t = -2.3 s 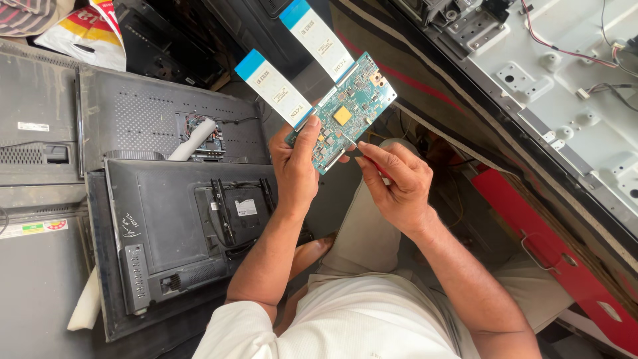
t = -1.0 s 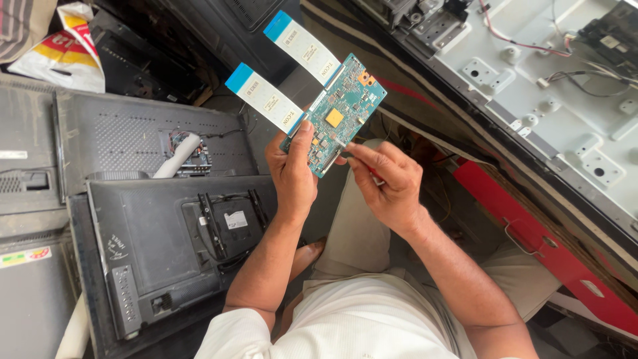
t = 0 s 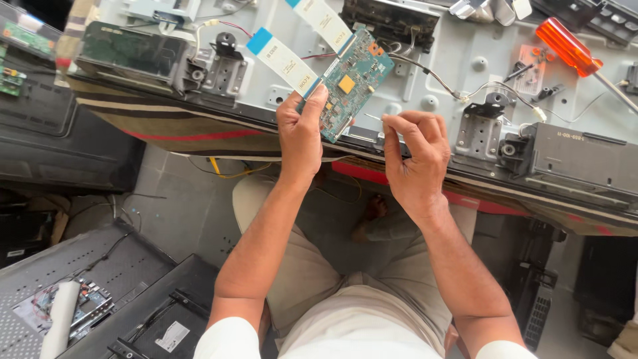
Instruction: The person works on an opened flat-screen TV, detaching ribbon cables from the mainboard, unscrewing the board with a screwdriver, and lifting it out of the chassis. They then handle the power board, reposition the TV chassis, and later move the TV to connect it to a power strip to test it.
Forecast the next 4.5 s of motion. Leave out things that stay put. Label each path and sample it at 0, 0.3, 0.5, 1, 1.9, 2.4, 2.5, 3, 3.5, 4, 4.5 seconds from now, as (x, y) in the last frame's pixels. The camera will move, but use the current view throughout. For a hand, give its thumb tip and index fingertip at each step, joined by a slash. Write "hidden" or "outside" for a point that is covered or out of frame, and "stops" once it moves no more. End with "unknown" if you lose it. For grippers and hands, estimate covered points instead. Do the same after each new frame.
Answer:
green circuit board with yellow pad: (347, 84) (348, 86) (348, 61) (354, 56) stops
white ribbon cable with blue tip: (284, 63) (283, 63) (284, 33) (295, 25) (299, 14) stops
white ribbon cable with blue tip: (321, 19) (321, 21) outside outside stops
small red screwdriver: (393, 126) (378, 116) (384, 93) (384, 81) (380, 77) (378, 77) (380, 75) (380, 79) stops
left hand: (321, 89)/(333, 86) (321, 90)/(332, 75) (321, 63)/(331, 42) (325, 45)/(339, 36) (328, 39)/(342, 30) (325, 39)/(340, 31) stops
right hand: (388, 127)/(387, 117) (368, 114)/(368, 105) (374, 94)/(377, 90) (373, 81)/(376, 73) (371, 79)/(369, 71) stops

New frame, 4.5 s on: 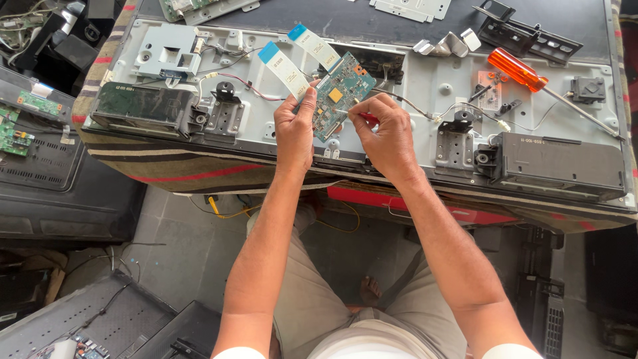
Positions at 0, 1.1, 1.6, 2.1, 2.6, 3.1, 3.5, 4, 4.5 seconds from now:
green circuit board with yellow pad: (337, 95) (338, 100) (337, 103) (336, 106) (336, 107) (337, 108) (336, 109) (335, 106) (332, 110)
white ribbon cable with blue tip: (315, 47) (315, 46) (317, 52) (314, 53) (316, 54) (318, 55) (318, 58) (316, 54) (317, 61)
small red screwdriver: (363, 117) (372, 103) (362, 105) (360, 107) (361, 109) (362, 109) (361, 110) (358, 117) (343, 128)
left hand: (310, 89)/(322, 80) (311, 95)/(322, 86) (313, 98)/(324, 88) (311, 100)/(321, 91) stops
right hand: (351, 116)/(350, 112) (362, 101)/(362, 93) (353, 104)/(350, 96) (350, 107)/(347, 100) (353, 108)/(351, 102) (352, 106)/(350, 100) (352, 108)/(350, 102) (341, 114)/(344, 92) (332, 123)/(332, 94)

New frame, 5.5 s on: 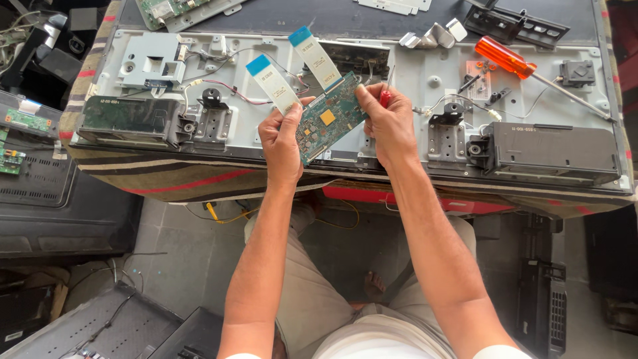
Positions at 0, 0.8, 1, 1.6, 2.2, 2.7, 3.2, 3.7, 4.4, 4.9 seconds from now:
green circuit board with yellow pad: (328, 117) (326, 113) (326, 114) (326, 114) (330, 114) (328, 114) (327, 114) (328, 111) (336, 92) (343, 110)
white ribbon cable with blue tip: (273, 84) (269, 83) (270, 84) (270, 85) (274, 82) (272, 83) (272, 83) (274, 82) (286, 127) (323, 165)
white ribbon cable with blue tip: (315, 58) (309, 60) (311, 60) (311, 63) (315, 62) (314, 63) (312, 63) (314, 59) (275, 73) (287, 133)
small red screwdriver: (386, 94) (389, 92) (389, 90) (386, 89) (389, 87) (386, 89) (388, 90) (389, 90) (359, 31) (328, 48)
left hand: (294, 105)/(310, 101) (291, 103)/(307, 99) (291, 103)/(308, 100) (290, 103)/(307, 100) (294, 102)/(311, 99) (293, 104)/(310, 101) (292, 103)/(309, 100) (290, 97)/(312, 96) (311, 136)/(327, 129) (228, 112)/(299, 109)
right hand: (361, 88)/(361, 98) (362, 93)/(357, 90) (361, 92)/(359, 93) (359, 89)/(359, 92) (361, 88)/(367, 95) (359, 89)/(364, 93) (364, 90)/(362, 93) (366, 88)/(360, 88) (336, 41)/(330, 41) (314, 69)/(313, 70)

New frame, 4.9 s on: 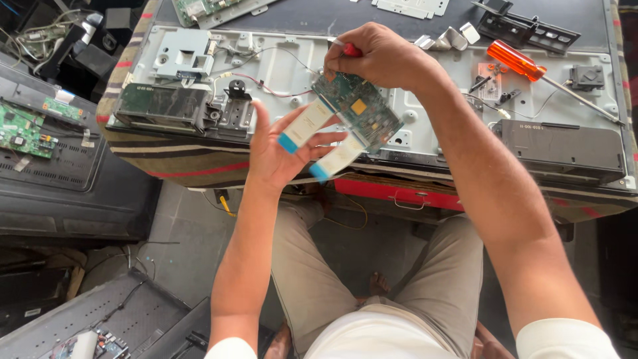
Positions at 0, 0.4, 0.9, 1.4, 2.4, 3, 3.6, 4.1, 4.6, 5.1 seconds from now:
green circuit board with yellow pad: (359, 107) (372, 100) (365, 81) (366, 85) (374, 89) (378, 86) (378, 88) (399, 71) (419, 81) (416, 83)
white ribbon cable with blue tip: (337, 159) (376, 153) (379, 144) (382, 150) (384, 142) (381, 141) (381, 143) (376, 128) (417, 147) (420, 149)
white ribbon cable with blue tip: (305, 127) (334, 138) (342, 133) (345, 132) (344, 131) (344, 128) (346, 128) (335, 112) (339, 123) (333, 123)
small red screwdriver: (348, 48) (344, 66) (369, 126) (363, 131) (403, 69) (408, 75) (408, 78) (438, 71) (437, 90) (436, 90)
left hand: (252, 104)/(318, 104) (330, 111)/(353, 108) (341, 108)/(352, 107) (345, 108)/(355, 109) (345, 108)/(361, 110) (351, 101)/(361, 111) (351, 101)/(361, 112) (347, 108)/(353, 93) (351, 134)/(337, 94) (349, 132)/(317, 87)
right hand: (334, 67)/(332, 68) (333, 76)/(335, 70) (359, 110)/(355, 101) (366, 120)/(359, 103) (385, 78)/(389, 72) (393, 76)/(395, 65) (393, 78)/(396, 69) (413, 63)/(406, 67) (418, 78)/(401, 77) (413, 82)/(399, 79)

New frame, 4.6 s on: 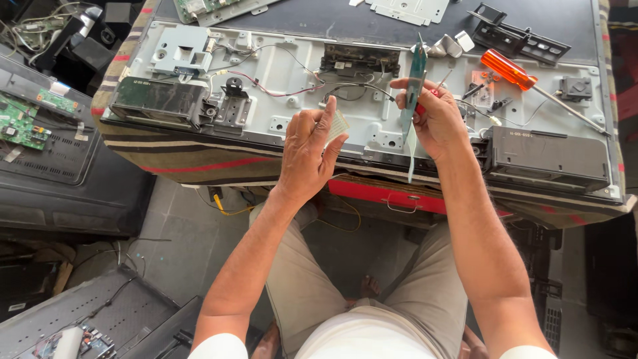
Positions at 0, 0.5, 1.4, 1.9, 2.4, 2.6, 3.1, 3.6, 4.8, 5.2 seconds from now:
green circuit board with yellow pad: (415, 88) (412, 90) (414, 88) (412, 88) (413, 91) (413, 89) (367, 99) (351, 96) (345, 90) (353, 86)
white ribbon cable with blue tip: (411, 153) (413, 154) (411, 155) (409, 155) (411, 158) (410, 156) (357, 158) (358, 153) (359, 141) (364, 140)
white ribbon cable with blue tip: (334, 126) (329, 126) (304, 120) (301, 112) (304, 109) (310, 109) (314, 109) hidden hidden hidden
small red screwdriver: (432, 97) (431, 96) (430, 99) (429, 100) (430, 102) (429, 100) (409, 94) (384, 147) (409, 134) (402, 125)
left hand: (346, 137)/(333, 97) (344, 135)/(313, 90) (299, 88)/(295, 88) (296, 101)/(288, 81) (300, 98)/(294, 75) (312, 87)/(312, 73) (358, 108)/(369, 105) (338, 101)/(350, 112) (334, 98)/(343, 107) (351, 103)/(351, 101)
right hand: (413, 85)/(397, 83) (409, 88)/(396, 85) (412, 88)/(398, 87) (412, 88)/(399, 87) (412, 89)/(398, 88) (412, 90)/(399, 88) (381, 84)/(381, 83) (373, 128)/(372, 120) (385, 117)/(387, 118) (374, 119)/(378, 133)

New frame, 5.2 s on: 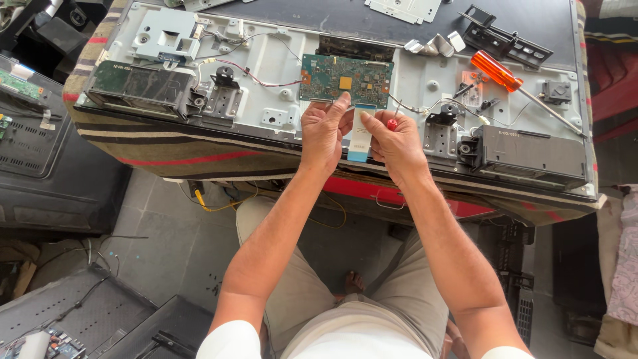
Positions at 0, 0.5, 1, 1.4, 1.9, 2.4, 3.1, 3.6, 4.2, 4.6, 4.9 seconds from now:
green circuit board with yellow pad: (345, 81) (350, 81) (323, 80) (321, 80) (319, 81) (317, 81) (322, 93) (274, 115) (205, 154) (183, 181) (179, 183)
white ribbon cable with blue tip: (361, 135) (369, 137) (369, 135) (373, 120) (374, 117) (353, 124) (343, 129) stops
small red screwdriver: (393, 122) (401, 121) (400, 139) (381, 169) (399, 151) (386, 105) (384, 122) (346, 141) (295, 168) (277, 194) (274, 197)
left hand: (343, 98)/(343, 96) (349, 97)/(350, 96) (321, 91)/(326, 91) (319, 92)/(324, 89) (317, 93)/(323, 90) (317, 95)/(323, 91) (324, 109)/(331, 105) (259, 132)/(280, 127) (171, 173)/(177, 135) (108, 227)/(156, 139) (103, 231)/(156, 143)
right hand: (365, 115)/(369, 129) (373, 116)/(375, 124) (370, 122)/(375, 122) (370, 142)/(374, 140) (379, 128)/(389, 126) (362, 107)/(371, 101) (350, 111)/(352, 103) (314, 137)/(312, 128) (264, 165)/(266, 176) (246, 197)/(251, 209) (241, 200)/(243, 209)

